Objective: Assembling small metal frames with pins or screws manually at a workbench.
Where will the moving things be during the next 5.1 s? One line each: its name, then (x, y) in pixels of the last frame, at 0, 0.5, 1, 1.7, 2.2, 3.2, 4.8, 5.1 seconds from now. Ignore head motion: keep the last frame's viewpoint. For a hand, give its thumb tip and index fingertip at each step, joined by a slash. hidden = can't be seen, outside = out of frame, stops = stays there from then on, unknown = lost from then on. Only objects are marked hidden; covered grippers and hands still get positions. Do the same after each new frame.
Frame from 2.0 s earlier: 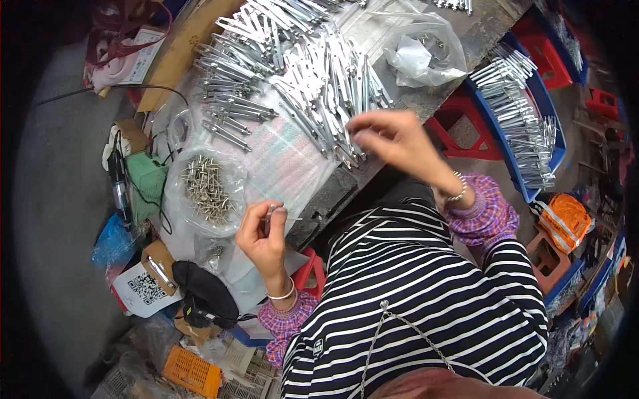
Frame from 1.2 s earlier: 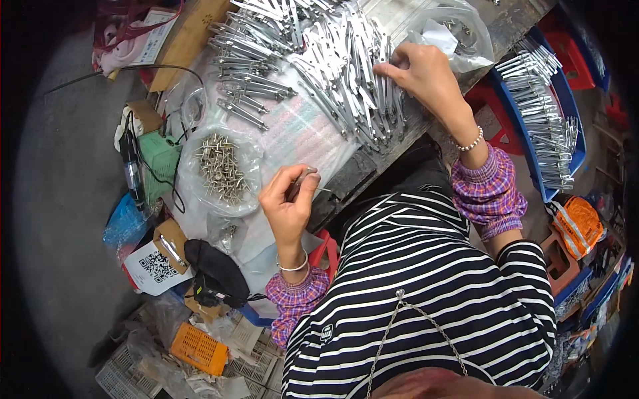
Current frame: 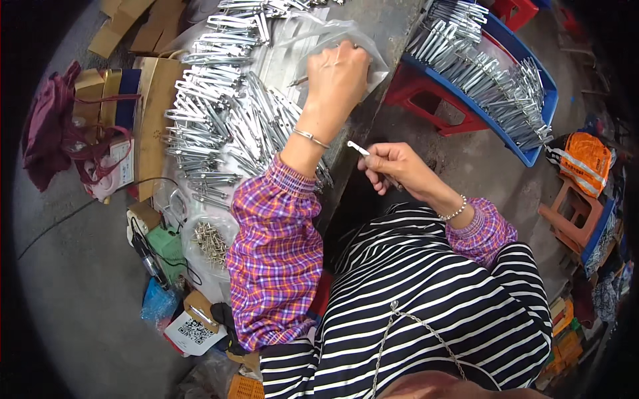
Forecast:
silver metal leg: (300, 82) (293, 79) (220, 178) (255, 281) (258, 279) (271, 267) stops
silver metal leg: (369, 156) (365, 168) (349, 182) (281, 244) (286, 248) (290, 234) (291, 251) (290, 253)
threaded pin with thumbwheel: hidden hidden hidden (269, 288) (272, 286) (285, 272) (279, 254) (281, 253)
left hand: (353, 64)/(358, 62) (352, 63)/(355, 61) (236, 170)/(233, 156) (262, 273)/(257, 267) (264, 271)/(258, 264) (286, 256)/(278, 255) (278, 254)/(271, 254) (280, 253)/(274, 255)
right hand: (366, 159)/(363, 170) (361, 171)/(356, 178) (344, 185)/(339, 189) (286, 243)/(283, 239) (291, 239)/(290, 239) (280, 253)/(281, 245) (283, 244)/(284, 247) (285, 245)/(284, 250)

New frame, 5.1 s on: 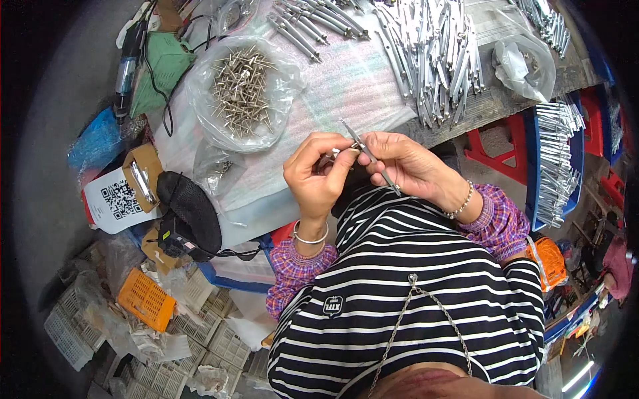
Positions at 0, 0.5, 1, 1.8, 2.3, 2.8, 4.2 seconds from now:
silver metal leg: (329, 157) (329, 149) (316, 141) (318, 138) (342, 144) (347, 153) (354, 138)
silver metal leg: (369, 156) (366, 158) (377, 150) (379, 152) (381, 151) (385, 143) (380, 133)
threaded pin with thumbwheel: (353, 148) (354, 157) (337, 148) (342, 143) (364, 140) (364, 147) (369, 131)
left hand: (349, 148)/(345, 144) (353, 156)/(345, 139) (338, 146)/(336, 136) (339, 142)/(339, 133) (363, 144)/(359, 133) (359, 151)/(355, 139) (357, 139)/(351, 122)
right hand: (373, 143)/(362, 147) (368, 153)/(352, 149) (376, 141)/(364, 142) (378, 140)/(366, 141) (383, 138)/(368, 137) (385, 136)/(377, 131) (380, 130)/(377, 119)

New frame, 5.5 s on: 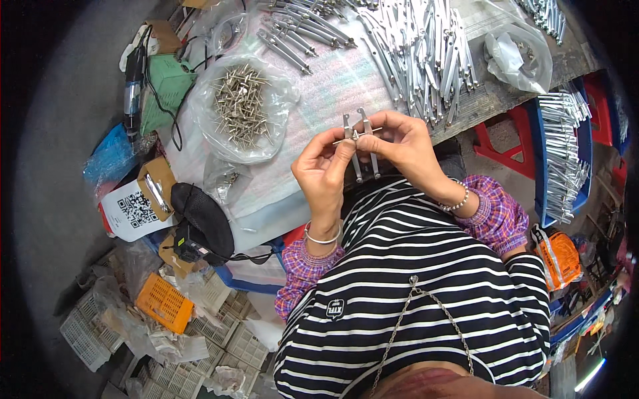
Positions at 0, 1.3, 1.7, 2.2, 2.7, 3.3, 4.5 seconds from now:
silver metal leg: (351, 145) (347, 148) (351, 149) (354, 148) (352, 150) (355, 150) (338, 140)
silver metal leg: (369, 141) (363, 144) (364, 147) (367, 146) (365, 148) (364, 147) (352, 138)
left hand: (349, 141)/(343, 129) (347, 145)/(340, 131) (350, 146)/(341, 133) (353, 144)/(345, 132) (348, 145)/(341, 133) (352, 143)/(345, 133) (346, 137)/(344, 144)
right hand: (360, 141)/(358, 132) (360, 147)/(361, 138) (361, 149)/(364, 139) (364, 145)/(366, 136) (361, 150)/(365, 139) (363, 149)/(362, 139) (363, 163)/(362, 152)

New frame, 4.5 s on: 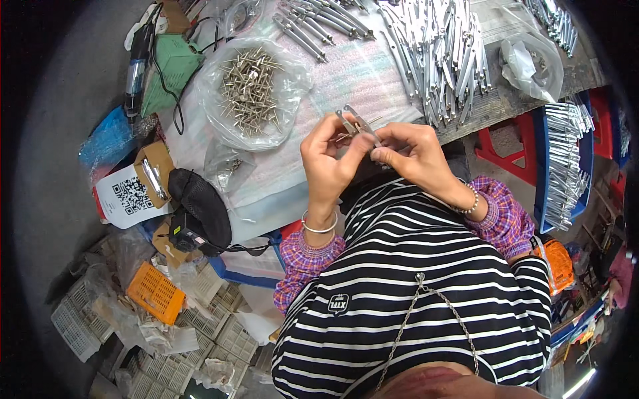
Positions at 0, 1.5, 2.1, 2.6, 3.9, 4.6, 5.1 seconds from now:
left hand: (361, 127)/(358, 134) (373, 132)/(362, 126) (356, 133)/(347, 131) (362, 125)/(358, 116) (290, 142)/(288, 130) (159, 168)/(154, 170) (150, 174)/(150, 172)
right hand: (375, 156)/(374, 144) (382, 152)/(374, 141) (372, 156)/(366, 140) (447, 120)/(433, 112) (569, 59)/(565, 43) (464, 120)/(451, 104) (452, 123)/(440, 109)

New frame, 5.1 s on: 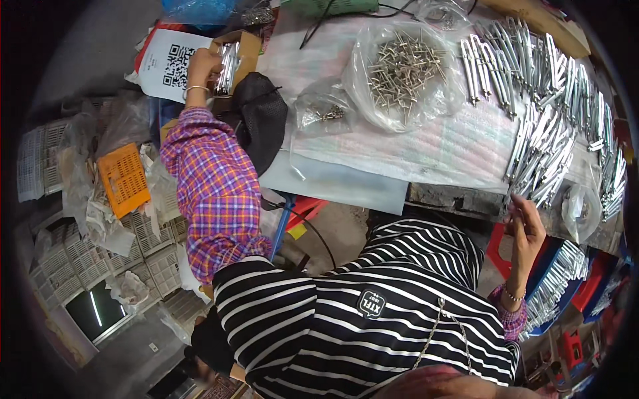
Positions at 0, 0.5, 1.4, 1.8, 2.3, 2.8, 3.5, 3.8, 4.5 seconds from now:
silver two-legged metal frame: (224, 66) (252, 46) (479, 178) (465, 172) (460, 170) (449, 160) (461, 159) (469, 162) (465, 167)
small metal spring clip: hidden hidden hidden hidden hidden (426, 162) (435, 168) (443, 171) (436, 170)
left hand: (222, 60)/(221, 58) (247, 59)/(249, 40) (419, 169)/(422, 165) (420, 172)/(420, 166) (422, 173)/(424, 168) (424, 164)/(425, 160) (429, 166)/(430, 158) (435, 172)/(433, 166) (430, 169)/(427, 164)
right hand: (516, 213)/(515, 199) (478, 211)/(473, 195) (474, 187)/(473, 181) (462, 178)/(464, 169) (461, 176)/(461, 168) (444, 168)/(447, 161) (442, 169)/(440, 164) (448, 174)/(449, 166) (446, 175)/(448, 165)

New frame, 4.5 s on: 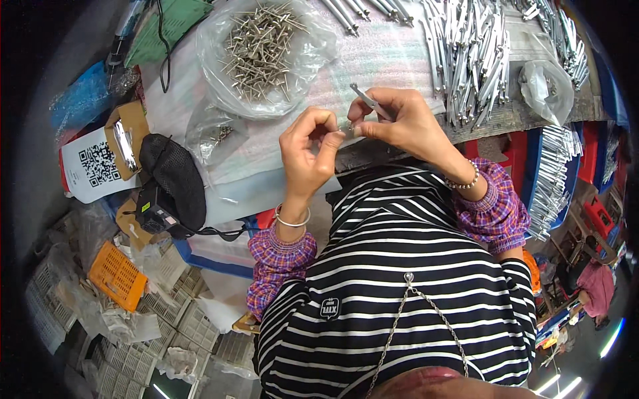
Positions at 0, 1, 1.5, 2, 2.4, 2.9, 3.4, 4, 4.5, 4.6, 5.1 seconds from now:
silver two-legged metal frame: (377, 108) (380, 105) (381, 113) (389, 110) (386, 111) (391, 109) stops
small metal spring clip: (346, 129) (356, 130) (356, 130) (360, 130) (357, 130) (357, 126) (361, 122) (360, 125) (358, 127) (358, 126) (359, 120)
left hand: (340, 132)/(332, 130) (352, 131)/(348, 124) (352, 126)/(348, 123) (361, 136)/(350, 129) (356, 136)/(349, 130) (360, 130)/(352, 121) (356, 127)/(351, 121) (354, 129)/(350, 118) (354, 134)/(350, 127) (354, 133)/(351, 127) (352, 125)/(348, 125)

